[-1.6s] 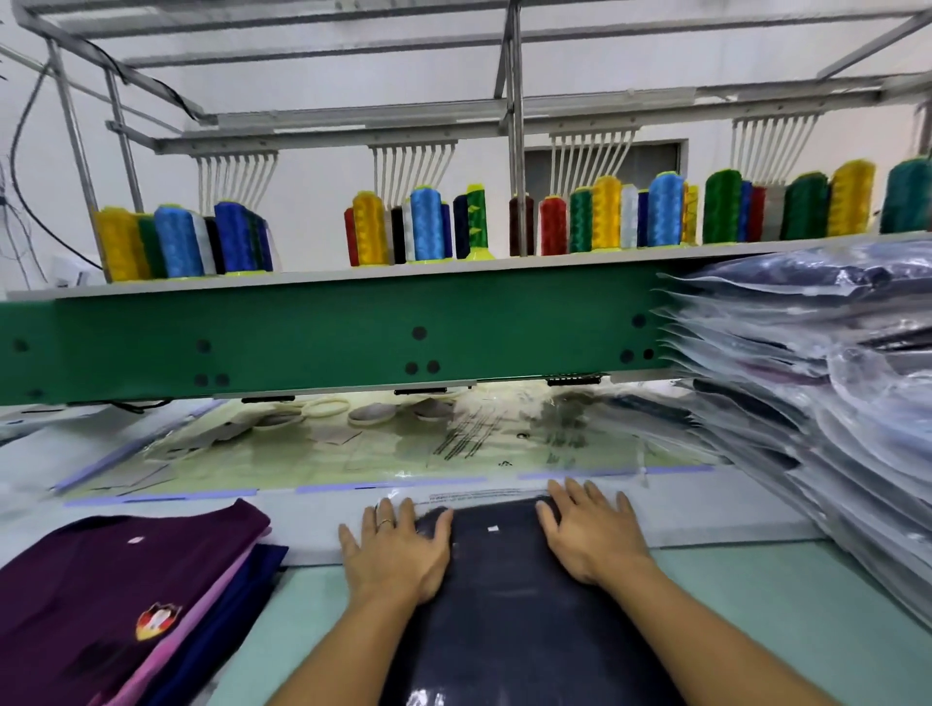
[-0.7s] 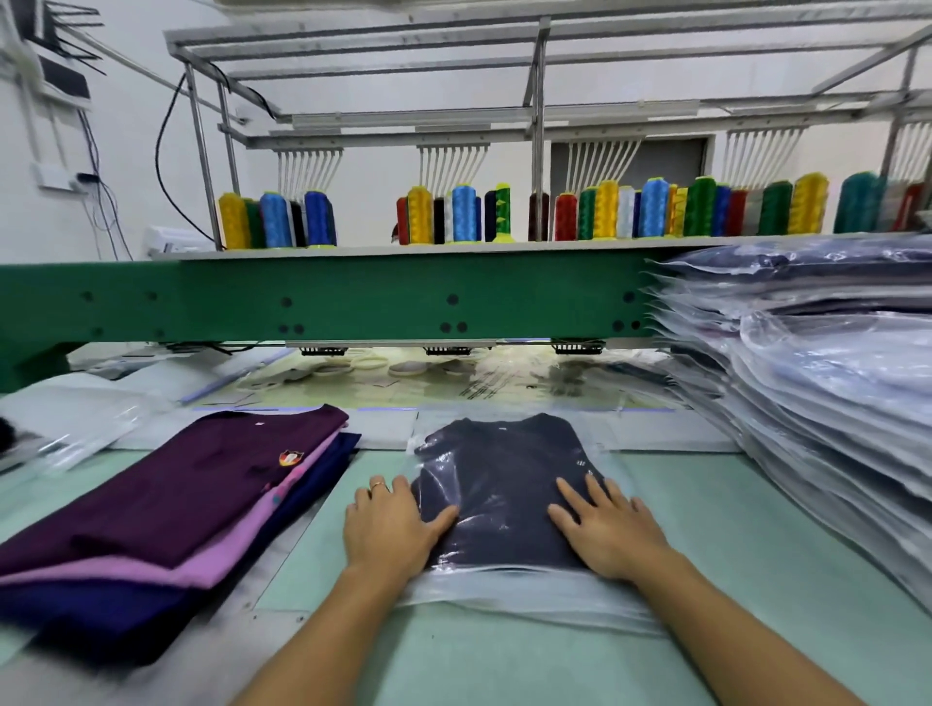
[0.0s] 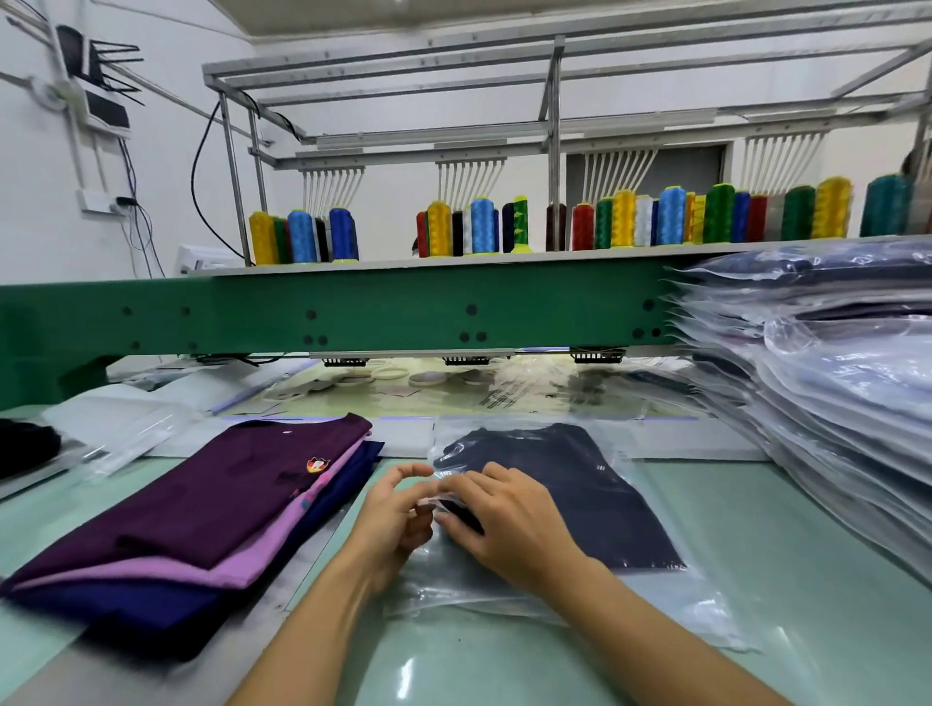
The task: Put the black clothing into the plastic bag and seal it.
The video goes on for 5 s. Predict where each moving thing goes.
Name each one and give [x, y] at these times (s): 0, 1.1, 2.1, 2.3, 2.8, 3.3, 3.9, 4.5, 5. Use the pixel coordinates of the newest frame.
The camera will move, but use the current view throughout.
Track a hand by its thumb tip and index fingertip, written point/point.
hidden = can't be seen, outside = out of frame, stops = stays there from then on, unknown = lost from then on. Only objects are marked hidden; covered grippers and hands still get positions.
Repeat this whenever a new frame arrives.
black shirt in clear zip bag: [553, 502] [510, 473] [568, 470] [562, 439] [572, 347] [597, 310] [924, 311] outside outside
left hand: [439, 490]/[434, 477] [386, 482]/[378, 484] [500, 451]/[466, 427] [499, 407]/[499, 382] [541, 328]/[530, 308] [541, 287]/[521, 269] [767, 289]/[779, 268] [913, 327]/[884, 292] outside/[919, 328]
right hand: [443, 512]/[449, 500] [602, 515]/[618, 514] [629, 476]/[631, 489] [642, 453]/[639, 454] [613, 401]/[606, 446] [644, 394]/[642, 399] outside outside outside

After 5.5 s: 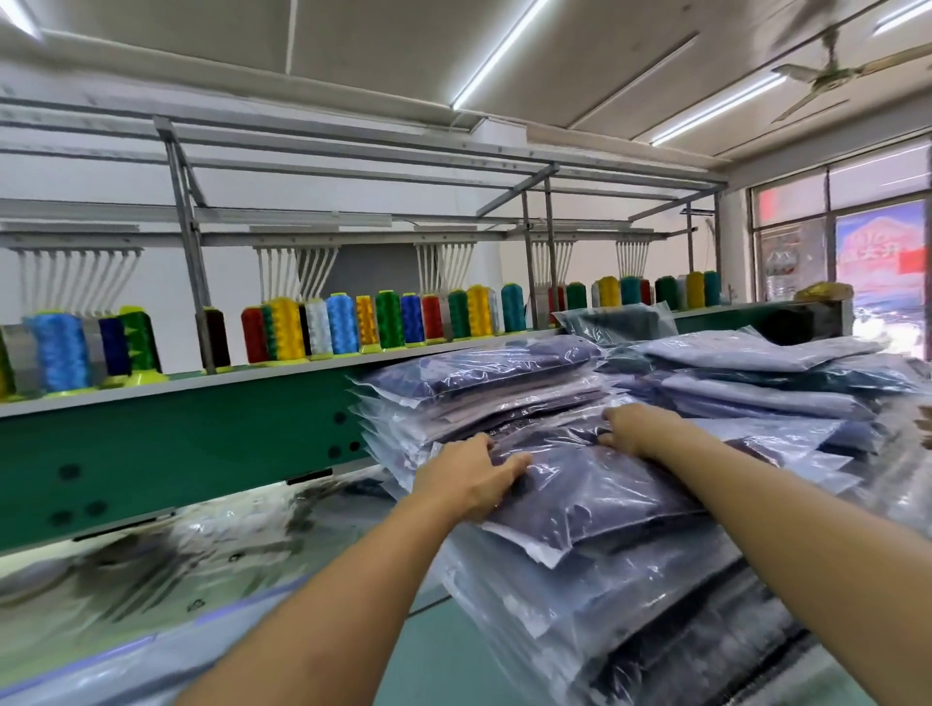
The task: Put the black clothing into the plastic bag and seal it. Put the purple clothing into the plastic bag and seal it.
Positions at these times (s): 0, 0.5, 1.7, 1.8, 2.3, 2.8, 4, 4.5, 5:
black shirt in clear zip bag: [597, 480] [402, 587] stops
left hand: [529, 452]/[494, 460] [338, 488]/[312, 470] outside outside outside outside outside outside outside
right hand: [598, 434]/[604, 421] [390, 468]/[390, 475] outside outside outside outside outside outside outside

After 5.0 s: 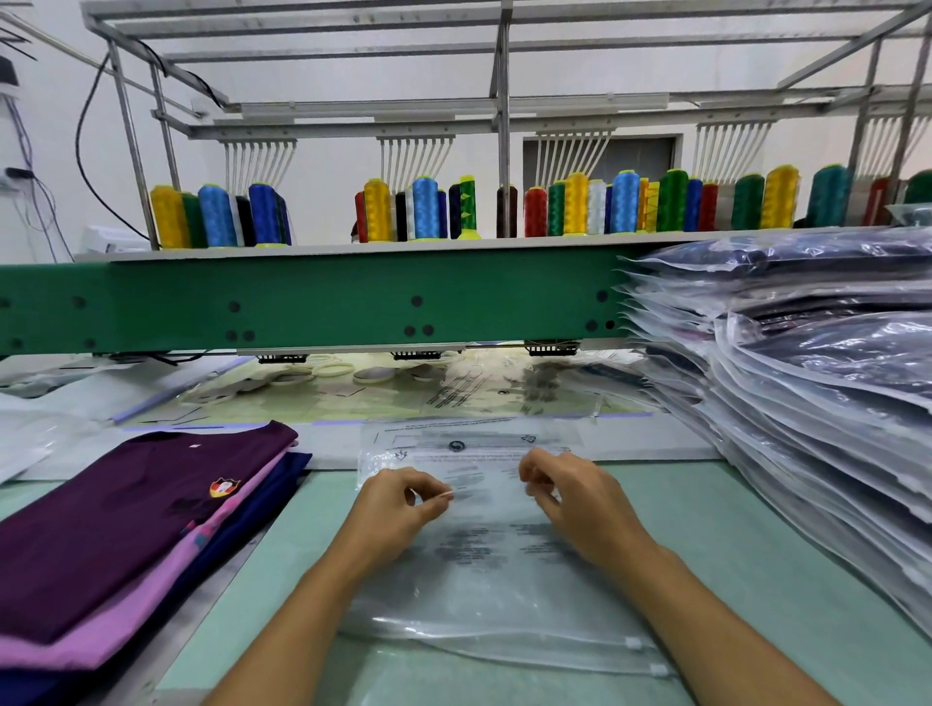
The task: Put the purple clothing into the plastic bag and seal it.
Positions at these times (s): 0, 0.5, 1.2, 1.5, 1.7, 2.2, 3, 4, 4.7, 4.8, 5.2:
dark purple shirt with badge: [119, 512] [119, 512] [119, 512] [117, 506] [116, 497] [170, 521] [186, 537] [511, 441] [558, 436] [526, 446] [526, 490]
clear plastic zip bag: [492, 531] [498, 531] [468, 513] [468, 513] [468, 513] [468, 513] [468, 513] [468, 513] [477, 513] [468, 513] [480, 511]
left hand: [446, 502]/[450, 498] [381, 500]/[432, 462] [322, 496]/[329, 467] [168, 549]/[156, 514] [83, 541]/[94, 519] [105, 490]/[77, 510] [156, 502]/[187, 496] [445, 487]/[442, 462] [433, 494]/[451, 468] [448, 479]/[460, 457] [423, 431]/[449, 408]
right hand: [534, 486]/[527, 481] [599, 498]/[547, 449] [429, 499]/[430, 489] [286, 498]/[275, 493] [191, 518]/[183, 503] [200, 506]/[204, 475] [144, 450]/[125, 492] [501, 410]/[514, 396] [561, 415]/[544, 409] [553, 451]/[527, 448] [581, 495]/[540, 495]

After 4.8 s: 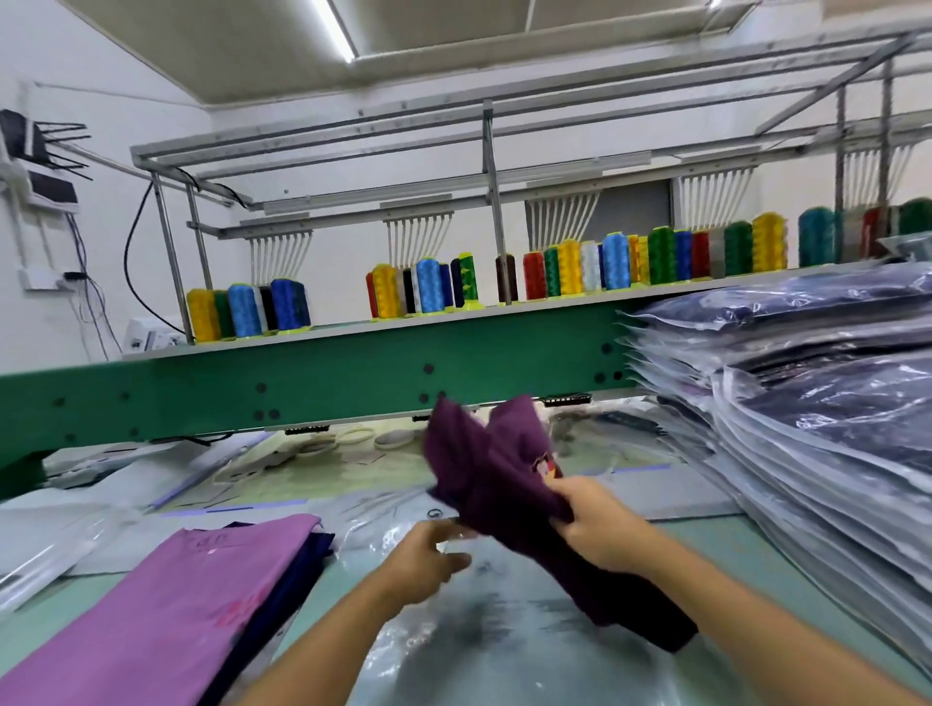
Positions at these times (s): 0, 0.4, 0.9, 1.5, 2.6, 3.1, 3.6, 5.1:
dark purple shirt with badge: [539, 517] [546, 560] [531, 554] [559, 546] [509, 553] [487, 541] [495, 539] [502, 573]
clear plastic zip bag: [488, 590] [500, 586] [495, 567] [512, 551] [506, 532] [501, 534] [498, 531] [507, 572]
left hand: [465, 556]/[476, 531] [438, 507]/[462, 483] [475, 481]/[496, 448] [513, 471]/[550, 452] [521, 536]/[529, 512] [522, 626]/[500, 576] [475, 573]/[473, 558] [429, 535]/[432, 521]
right hand: [563, 525]/[537, 523] [595, 568]/[555, 570] [569, 557]/[543, 564] [538, 499]/[531, 505] [524, 551]/[527, 511] [529, 541]/[544, 506] [588, 608]/[585, 522] [579, 516]/[575, 506]

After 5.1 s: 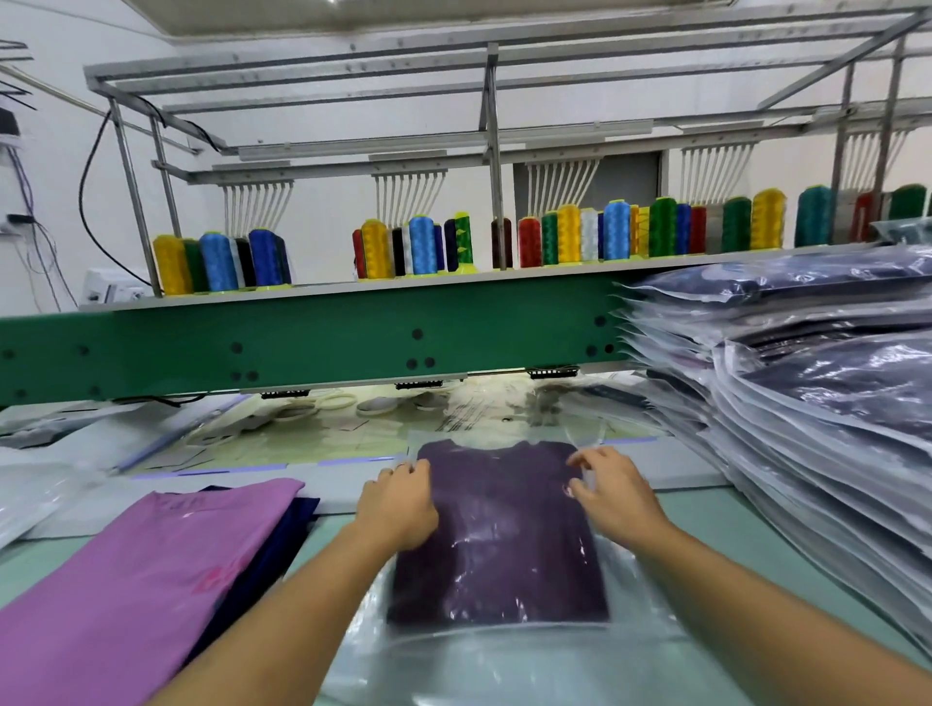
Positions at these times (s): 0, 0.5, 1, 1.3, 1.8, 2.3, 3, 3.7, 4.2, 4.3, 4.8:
dark purple shirt with badge: [498, 536] [493, 503] [497, 509] [488, 514] [490, 554] [497, 580] [484, 570] [470, 547] [495, 527] [505, 533] [547, 495]
clear plastic zip bag: [498, 536] [493, 504] [497, 510] [488, 514] [490, 553] [497, 582] [485, 572] [471, 553] [491, 533] [504, 535] [545, 500]
left hand: [421, 499]/[423, 485] [478, 464]/[463, 447] [457, 464]/[413, 447] [470, 522]/[438, 484] [436, 561]/[389, 538] [399, 561]/[401, 518] [389, 549]/[380, 537] [358, 542]/[352, 524] [329, 517]/[356, 524] [411, 487]/[419, 515] [447, 457]/[421, 428]
right hand: [573, 482]/[568, 472] [486, 464]/[494, 442] [538, 454]/[561, 435] [480, 527]/[484, 489] [549, 548]/[566, 514] [395, 579]/[403, 569] [427, 598]/[427, 600] [590, 582]/[606, 570] [604, 554]/[629, 556] [590, 559]/[615, 563] [583, 485]/[584, 495]

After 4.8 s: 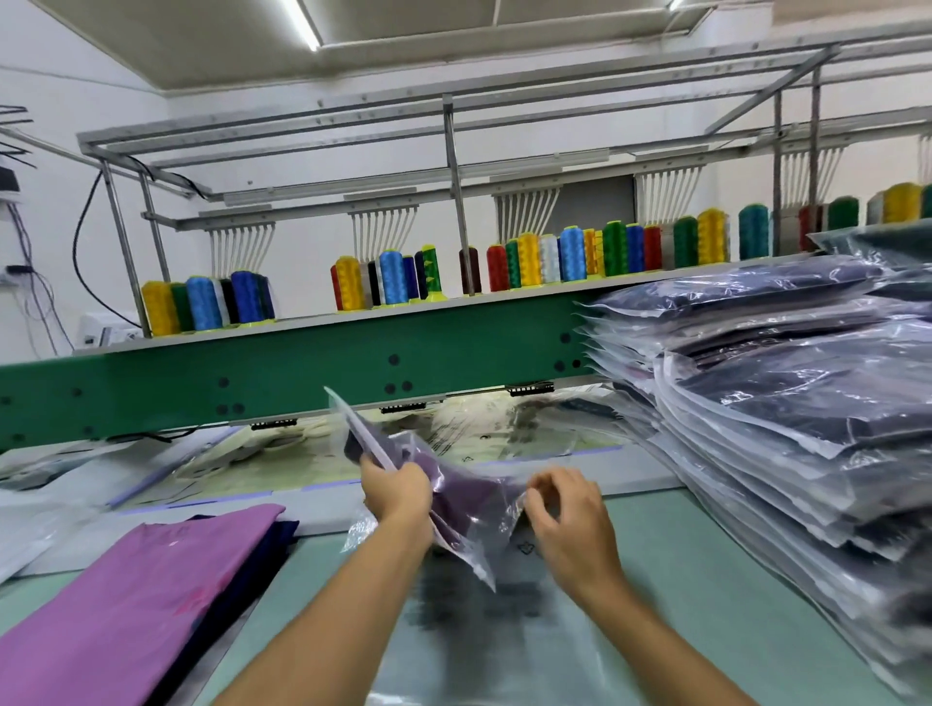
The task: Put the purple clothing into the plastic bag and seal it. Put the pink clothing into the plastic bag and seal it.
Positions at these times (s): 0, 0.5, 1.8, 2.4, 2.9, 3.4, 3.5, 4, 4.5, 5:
dark purple shirt with badge: [459, 498] [501, 384] [867, 374] [914, 385] [901, 383] [709, 377] stops
clear plastic zip bag: [459, 502] [496, 390] [864, 381] [912, 391] [900, 389] [707, 379] stops
clear plastic zip bag: [481, 611] [481, 611] [481, 611] [481, 611] [481, 611] [481, 611] [481, 611] [436, 603] [422, 589] [390, 588]
left hand: [409, 474]/[386, 449] [449, 340]/[456, 324] [705, 377]/[685, 360] [875, 345]/[788, 345] [804, 363]/[757, 358] [617, 369]/[604, 361] [551, 388]/[537, 379] [457, 616]/[417, 565] [406, 556]/[391, 568] [493, 576]/[493, 558]
right hand: [529, 493]/[529, 502] [531, 438]/[525, 477] outside [859, 331]/[849, 332] [862, 348]/[868, 343] [649, 349]/[654, 348] [578, 381]/[584, 378] [446, 552]/[447, 546] [487, 544]/[501, 529] [494, 542]/[492, 519]

